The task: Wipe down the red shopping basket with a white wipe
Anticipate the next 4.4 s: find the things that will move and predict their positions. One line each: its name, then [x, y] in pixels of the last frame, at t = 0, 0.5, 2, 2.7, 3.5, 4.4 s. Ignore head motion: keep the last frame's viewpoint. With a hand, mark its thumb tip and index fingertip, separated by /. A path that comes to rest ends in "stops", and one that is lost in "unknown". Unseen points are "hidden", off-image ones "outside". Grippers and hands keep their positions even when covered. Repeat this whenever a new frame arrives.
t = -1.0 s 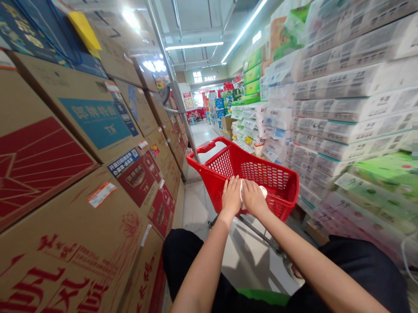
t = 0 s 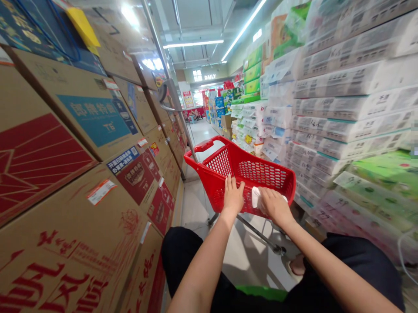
white wipe: [259, 197] [263, 200] [259, 217] [267, 205] [275, 202] [268, 206]
left hand: [242, 195]/[243, 182] [244, 197]/[243, 183] [233, 187]/[231, 187] [244, 189]/[246, 190] [243, 196]/[247, 195] [254, 208]/[248, 211]
right hand: [264, 200]/[259, 190] [260, 197]/[267, 199] [255, 211]/[257, 214] [261, 202]/[263, 205] [270, 197]/[272, 201] [267, 204]/[263, 202]

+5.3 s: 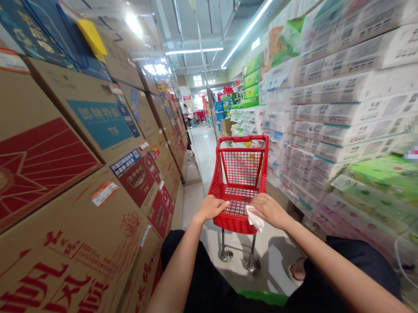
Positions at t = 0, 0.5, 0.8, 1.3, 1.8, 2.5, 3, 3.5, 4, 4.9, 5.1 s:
red shopping basket cart: [239, 184] [240, 181] [240, 181] [243, 181] [248, 181] [252, 179] stops
white wipe: [255, 217] [247, 214] [254, 204] [249, 201] [250, 196] [248, 191] [240, 199] [250, 192] [255, 187] [238, 200] [250, 192]
left hand: [228, 203]/[225, 211] [241, 202]/[241, 203] [239, 205]/[243, 204] [222, 202]/[226, 204] [236, 207]/[231, 206] [238, 206]/[231, 206] [236, 205]/[232, 201] [238, 205]/[232, 198] [238, 204]/[231, 196] [236, 204]/[232, 197] [238, 204]/[232, 199]
right hand: [251, 211]/[252, 213] [245, 207]/[244, 207] [251, 196]/[249, 197] [244, 195]/[243, 194] [246, 193]/[243, 188] [250, 198]/[244, 189] [247, 208]/[235, 193] [254, 202]/[243, 189] [260, 198]/[249, 184] [246, 212]/[234, 196] [256, 201]/[245, 187]

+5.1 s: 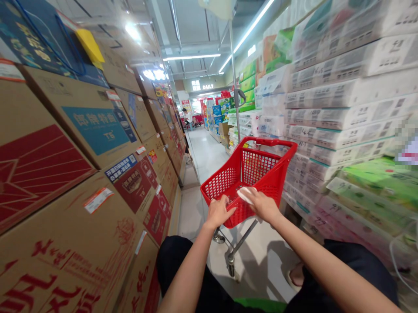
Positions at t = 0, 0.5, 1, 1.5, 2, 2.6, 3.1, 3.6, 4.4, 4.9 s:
white wipe: [246, 196] [242, 198] [243, 199] [253, 188] [243, 196] [248, 192] [261, 184] [270, 179] [268, 183] [276, 178]
left hand: [234, 208]/[229, 203] [234, 208]/[229, 212] [234, 209]/[230, 206] [228, 205]/[225, 202] [233, 202]/[230, 199] stops
right hand: [253, 205]/[241, 191] [247, 207]/[237, 194] [248, 209]/[238, 193] [258, 197]/[248, 184] [250, 204]/[238, 189] [252, 201]/[244, 185] [265, 194]/[255, 179] [275, 187]/[266, 173] [268, 193]/[260, 178] [278, 189]/[269, 174]

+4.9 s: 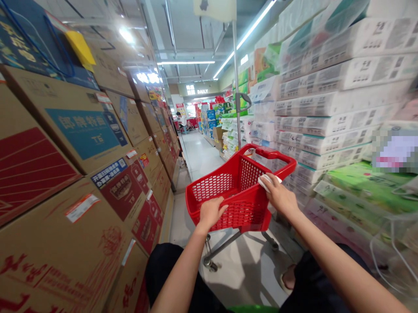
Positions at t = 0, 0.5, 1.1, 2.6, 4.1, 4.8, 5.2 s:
white wipe: [267, 182] [271, 180] [266, 187] [269, 190] [259, 194] [259, 191] [261, 188]
left hand: [227, 206]/[223, 203] [229, 206]/[226, 203] [229, 208]/[226, 204] [238, 208]/[233, 203] [238, 210]/[233, 205] [239, 209]/[237, 202] [239, 210]/[237, 202]
right hand: [269, 192]/[260, 178] [273, 190]/[263, 176] [268, 193]/[259, 181] [268, 197]/[258, 183] [266, 204]/[252, 190] [262, 203]/[250, 187] [265, 199]/[252, 185]

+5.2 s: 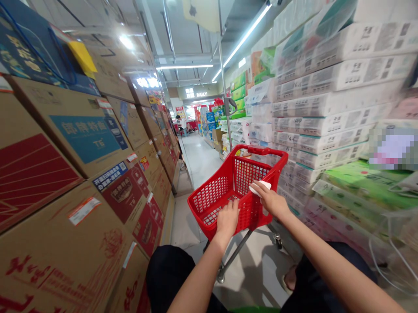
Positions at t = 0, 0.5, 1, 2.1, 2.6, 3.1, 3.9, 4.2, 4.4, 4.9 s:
white wipe: [259, 188] [257, 190] [248, 197] [245, 202] [246, 203] [251, 195] [244, 205] [255, 197] [252, 205] [253, 200]
left hand: [238, 210]/[236, 202] [239, 213]/[239, 201] [238, 211]/[236, 205] [237, 212]/[235, 210] [237, 212]/[236, 208] [235, 214]/[233, 213] [234, 219]/[229, 222] [240, 224]/[235, 226] [241, 225]/[236, 227] [244, 224]/[239, 227]
right hand: [263, 198]/[250, 185] [261, 200]/[247, 188] [255, 207]/[241, 194] [250, 212]/[237, 199] [250, 212]/[237, 199] [254, 206]/[242, 192] [250, 215]/[236, 201] [259, 208]/[245, 194] [257, 216]/[243, 200] [258, 212]/[243, 196]

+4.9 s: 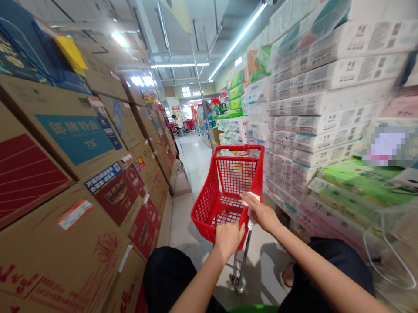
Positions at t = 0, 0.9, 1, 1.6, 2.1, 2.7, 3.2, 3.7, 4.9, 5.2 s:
red shopping basket cart: [230, 193] [225, 189] [225, 188] stops
white wipe: [251, 200] [254, 205] [256, 208] [257, 209] [254, 208] [255, 212] [259, 207] [259, 209] [250, 210] [264, 201]
left hand: [242, 224]/[237, 228] [234, 220]/[226, 218] [236, 219]/[229, 217] [243, 217]/[237, 215] [244, 214]/[240, 213] [246, 215]/[241, 212] [249, 216]/[242, 213] [248, 216]/[241, 214] [243, 217]/[239, 214] [244, 218]/[238, 215]
right hand: [255, 212]/[241, 196] [256, 211]/[244, 199] [257, 216]/[244, 203] [261, 219]/[247, 203] [251, 217]/[244, 203] [253, 215]/[249, 204] [262, 213]/[256, 205] [265, 215]/[253, 203] [251, 221]/[241, 206] [267, 211]/[258, 198]

